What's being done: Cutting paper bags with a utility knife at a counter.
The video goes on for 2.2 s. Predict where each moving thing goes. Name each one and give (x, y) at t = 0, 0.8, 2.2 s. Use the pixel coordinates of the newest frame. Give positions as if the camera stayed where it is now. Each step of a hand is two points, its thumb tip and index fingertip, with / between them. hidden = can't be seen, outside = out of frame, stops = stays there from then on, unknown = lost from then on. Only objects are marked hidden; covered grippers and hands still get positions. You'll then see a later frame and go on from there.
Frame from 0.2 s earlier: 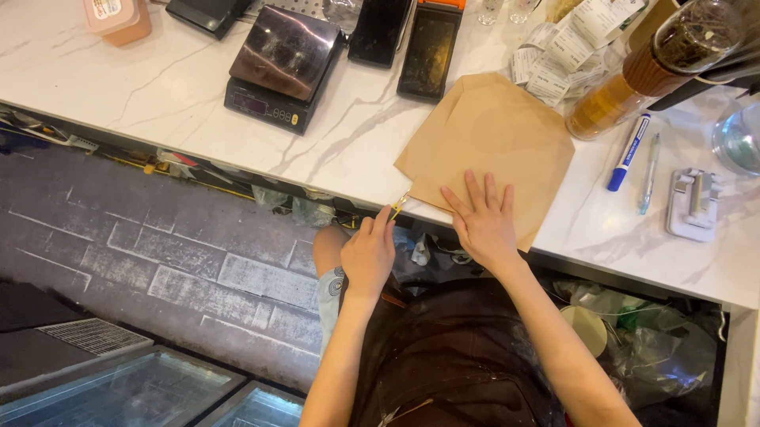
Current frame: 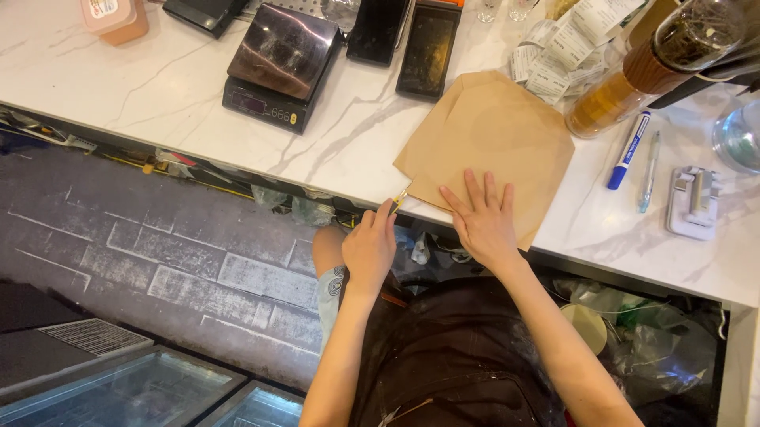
yellow utility knife: (398, 202) (409, 179) (417, 160)
left hand: (394, 216)/(388, 199) (404, 192)/(399, 175) (408, 173)/(405, 158)

